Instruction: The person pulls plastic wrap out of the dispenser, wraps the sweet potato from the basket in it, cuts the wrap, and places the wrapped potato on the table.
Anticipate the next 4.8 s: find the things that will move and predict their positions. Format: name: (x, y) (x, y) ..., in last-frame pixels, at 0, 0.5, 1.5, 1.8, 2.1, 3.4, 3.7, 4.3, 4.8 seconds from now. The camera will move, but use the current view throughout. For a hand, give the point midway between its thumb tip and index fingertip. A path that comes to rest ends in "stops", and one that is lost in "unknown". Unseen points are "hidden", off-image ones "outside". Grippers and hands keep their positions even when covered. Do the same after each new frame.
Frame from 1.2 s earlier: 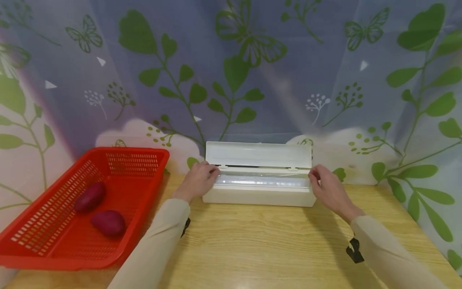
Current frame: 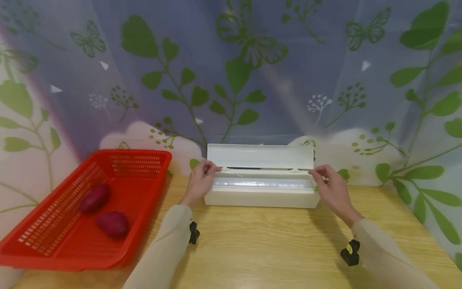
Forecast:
clear plastic wrap sheet: (263, 177) (263, 175) (262, 167) (263, 166) (264, 164) (263, 158) (264, 156) (265, 152) (265, 150)
left hand: (217, 166) (214, 159) (213, 151) (212, 150) (211, 148) (208, 136) (208, 133) (207, 127) (206, 124)
right hand: (309, 171) (309, 162) (315, 153) (317, 150) (318, 147) (324, 134) (326, 131) (330, 126) (333, 123)

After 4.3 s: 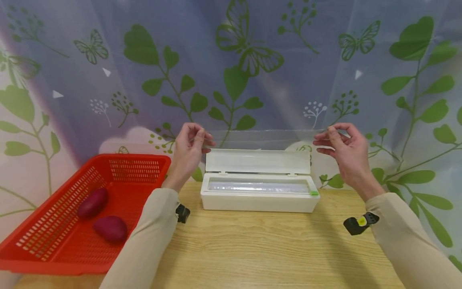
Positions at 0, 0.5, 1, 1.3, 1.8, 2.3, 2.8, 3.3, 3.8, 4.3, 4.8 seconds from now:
clear plastic wrap sheet: (262, 156) (262, 154) (264, 151) (265, 151) (266, 161) (266, 179) (265, 202) (262, 220) (260, 236) (260, 240) (262, 243)
left hand: (206, 132) (205, 129) (205, 125) (204, 124) (200, 140) (197, 161) (199, 196) (211, 230) (208, 262) (206, 273) (212, 269)
right hand: (325, 130) (327, 128) (331, 125) (334, 125) (342, 142) (346, 163) (341, 200) (328, 227) (321, 264) (321, 282) (314, 278)

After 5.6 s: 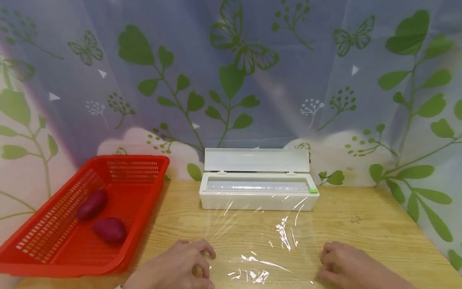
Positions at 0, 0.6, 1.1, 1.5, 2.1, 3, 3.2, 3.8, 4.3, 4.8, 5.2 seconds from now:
long purple sweet potato: (92, 205) (92, 205) (92, 205) hidden hidden hidden hidden hidden (106, 177) (111, 167) (122, 163)
left hand: (213, 277) (203, 256) (174, 206) (150, 176) (128, 178) (114, 197) (111, 198) (112, 197) (121, 183) (122, 174) (130, 172)
right hand: (317, 269) (300, 249) stops

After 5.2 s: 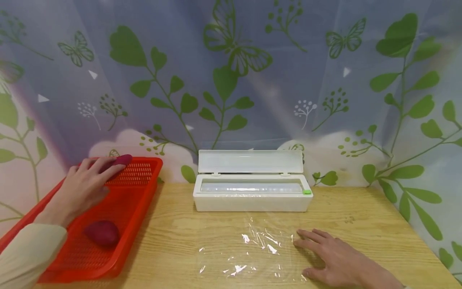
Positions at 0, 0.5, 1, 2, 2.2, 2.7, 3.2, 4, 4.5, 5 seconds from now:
long purple sweet potato: (113, 165) (126, 161) (135, 162) (180, 170) (188, 175) (215, 195) (238, 212) (254, 234) stops
left hand: (122, 174) (132, 171) (140, 171) (179, 180) (188, 185) (213, 200) (233, 216) (252, 235) (254, 235) (244, 242)

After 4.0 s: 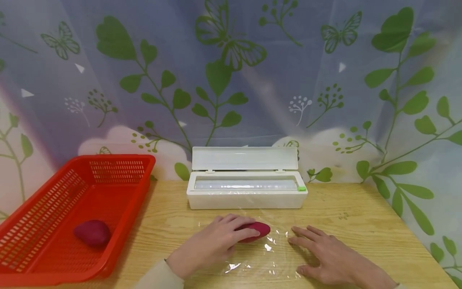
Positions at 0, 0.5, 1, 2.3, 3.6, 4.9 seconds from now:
left hand: (246, 233) (249, 233) (238, 240) (192, 273) (194, 263) (193, 244)
right hand: (288, 247) (289, 248) (290, 247) (291, 255) (301, 270) (301, 274)

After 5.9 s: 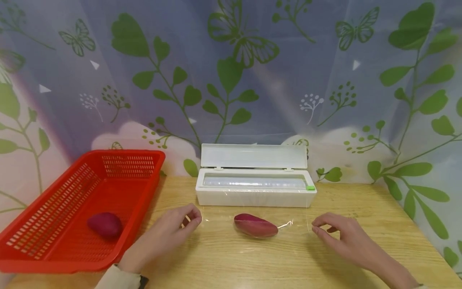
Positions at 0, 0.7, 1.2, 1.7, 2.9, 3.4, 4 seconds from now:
long purple sweet potato: (256, 226) (256, 221) (256, 219) (255, 219) (256, 217) (254, 212) (254, 212)
clear plastic wrap sheet: (256, 222) (256, 218) (256, 218) (255, 218) (256, 215) (254, 211) (254, 212)
left hand: (203, 217) (206, 203) (207, 206) (205, 206) (248, 213) (246, 208) (246, 208)
right hand: (309, 225) (303, 212) (301, 218) (304, 214) (262, 214) (262, 212) (264, 210)

